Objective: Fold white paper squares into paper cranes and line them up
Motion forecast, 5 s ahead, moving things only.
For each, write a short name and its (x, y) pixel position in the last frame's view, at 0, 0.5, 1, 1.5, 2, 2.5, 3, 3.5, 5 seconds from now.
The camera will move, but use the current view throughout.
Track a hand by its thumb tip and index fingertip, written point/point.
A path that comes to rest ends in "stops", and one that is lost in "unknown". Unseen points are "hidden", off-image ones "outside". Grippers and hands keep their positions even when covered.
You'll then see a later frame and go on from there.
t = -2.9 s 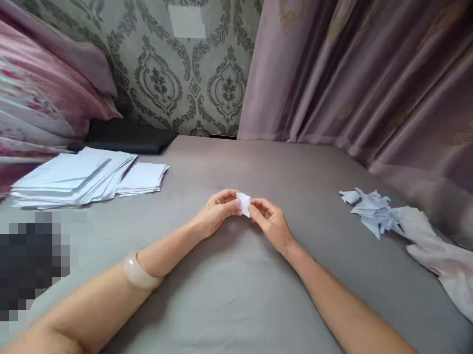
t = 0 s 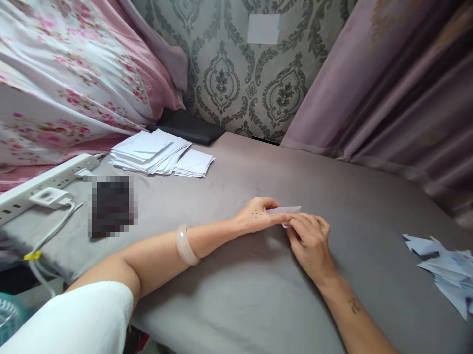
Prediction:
left hand: (289, 217)/(283, 213) (269, 210)/(268, 196) (267, 211)/(264, 194) (276, 221)/(273, 221) (280, 217)/(277, 214) (280, 218)/(276, 214) (270, 214)/(270, 217) (276, 212)/(281, 199) (287, 239)/(296, 232)
right hand: (290, 225)/(283, 224) (300, 223)/(292, 219) (293, 228)/(284, 225) (290, 227)/(289, 229) (293, 226)/(291, 231) (299, 228)/(290, 223) (292, 233)/(278, 225) (292, 235)/(278, 224) (308, 229)/(299, 234)

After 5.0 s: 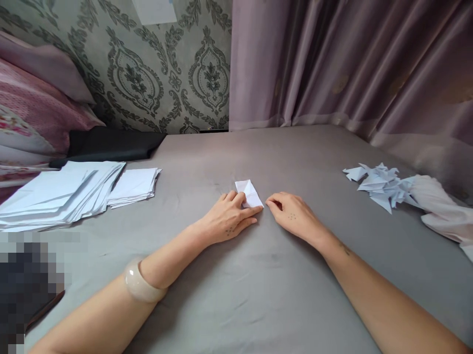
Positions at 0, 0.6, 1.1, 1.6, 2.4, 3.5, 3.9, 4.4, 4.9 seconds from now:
folded white paper square: (249, 195) (247, 184) (246, 195) (245, 193) (246, 191) (248, 191) stops
left hand: (255, 219)/(263, 209) (239, 197)/(238, 173) (240, 209)/(243, 209) (250, 204)/(239, 210) (251, 202)/(241, 203) (244, 200)/(246, 199) (249, 210)/(253, 209) (251, 213)/(257, 210) (259, 220)/(264, 207)
right hand: (271, 201)/(267, 208) (260, 195)/(256, 192) (262, 205)/(258, 207) (262, 202)/(262, 207) (265, 207)/(252, 210) (265, 210)/(251, 211) (268, 211)/(254, 213) (284, 209)/(270, 212) (274, 201)/(265, 200)

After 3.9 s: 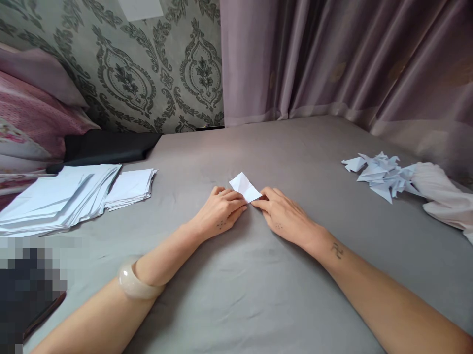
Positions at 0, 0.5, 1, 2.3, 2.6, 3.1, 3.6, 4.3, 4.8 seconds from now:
left hand: (245, 207)/(250, 206) (247, 210)/(254, 206) (255, 216)/(261, 203) (247, 209)/(244, 212) (246, 203)/(242, 208) (245, 203)/(242, 205) (238, 204)/(244, 204) (245, 206)/(251, 206) (250, 214)/(256, 212)
right hand: (265, 207)/(251, 209) (281, 204)/(268, 208) (270, 197)/(262, 196) (262, 207)/(262, 212) (261, 204)/(262, 210) (265, 204)/(258, 209) (268, 214)/(257, 217) (271, 217)/(260, 221) (278, 217)/(269, 223)

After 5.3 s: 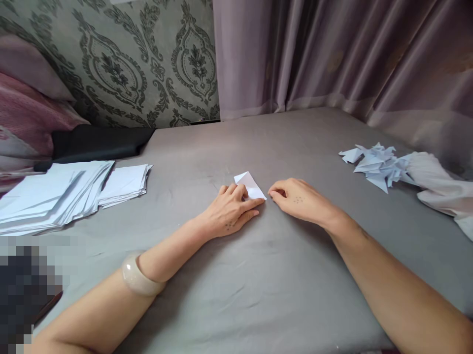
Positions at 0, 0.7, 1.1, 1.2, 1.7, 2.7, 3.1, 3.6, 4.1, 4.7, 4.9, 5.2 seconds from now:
folded white paper square: (250, 187) (239, 184) (242, 190) (242, 190) (242, 187) (240, 187) (244, 187) stops
left hand: (257, 212)/(263, 200) (232, 191)/(240, 180) (247, 207)/(240, 208) (249, 208)/(240, 209) (242, 196)/(243, 192) (234, 206)/(240, 200) (238, 195)/(247, 190) (245, 201)/(243, 200) (247, 207)/(250, 205) (254, 212)/(260, 201) (250, 207)/(251, 201) (248, 205)/(247, 206)
right hand: (272, 192)/(269, 200) (263, 187)/(253, 191) (259, 198)/(259, 202) (259, 197)/(258, 201) (259, 195)/(255, 197) (259, 203)/(249, 205) (258, 204)/(249, 207) (261, 208)/(249, 210) (269, 195)/(266, 199) (268, 194)/(266, 196) (266, 196)/(266, 199) (260, 197)/(268, 203)

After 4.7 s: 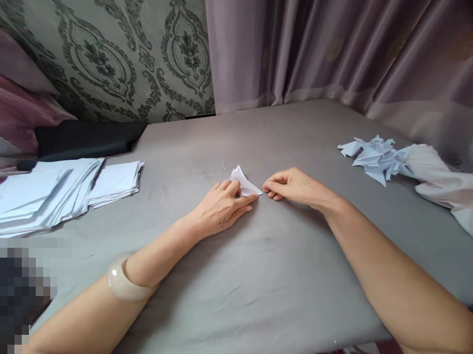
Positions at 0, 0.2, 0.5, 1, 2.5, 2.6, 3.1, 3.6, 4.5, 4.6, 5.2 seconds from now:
folded white paper square: (245, 183) (244, 183) (243, 182) (241, 182) (226, 181) (225, 179) (228, 185) (240, 181) (241, 178) (241, 179) (239, 195)
left hand: (251, 208)/(258, 197) (247, 203)/(248, 197) (245, 201)/(244, 202) (245, 203)/(246, 200) (213, 169)/(218, 173) (212, 168)/(218, 173) (223, 173)/(231, 182) (233, 180)/(232, 168) (234, 182)/(236, 180) (235, 182)/(236, 180) (240, 186)/(234, 190)
right hand: (265, 190)/(263, 192) (263, 192)/(263, 195) (257, 192)/(266, 198) (257, 191)/(256, 192) (244, 182)/(250, 181) (237, 189)/(245, 187) (236, 191)/(242, 182) (251, 180)/(248, 173) (251, 179)/(248, 176) (250, 179)/(247, 177) (244, 183)/(236, 185)

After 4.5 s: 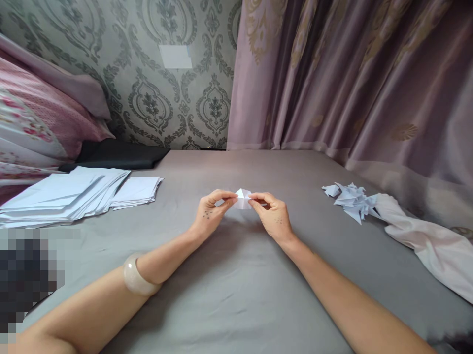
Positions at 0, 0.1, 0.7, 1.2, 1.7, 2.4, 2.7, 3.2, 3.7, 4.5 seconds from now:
folded white paper square: (243, 199) (243, 199) (240, 211) (239, 214) (239, 212) (232, 205) stops
left hand: (238, 200)/(239, 199) (239, 200)/(239, 199) (242, 203)/(237, 207) (242, 204)/(241, 205) (242, 206)/(239, 210) (235, 197)/(229, 205) (228, 199)/(228, 207) (226, 204)/(227, 209) stops
right hand: (250, 200)/(248, 198) (250, 200)/(248, 199) (245, 201)/(239, 204) (241, 208)/(239, 206) (241, 207)/(244, 206) (231, 199)/(237, 196) (232, 201)/(236, 199) (234, 203)/(233, 205) stops

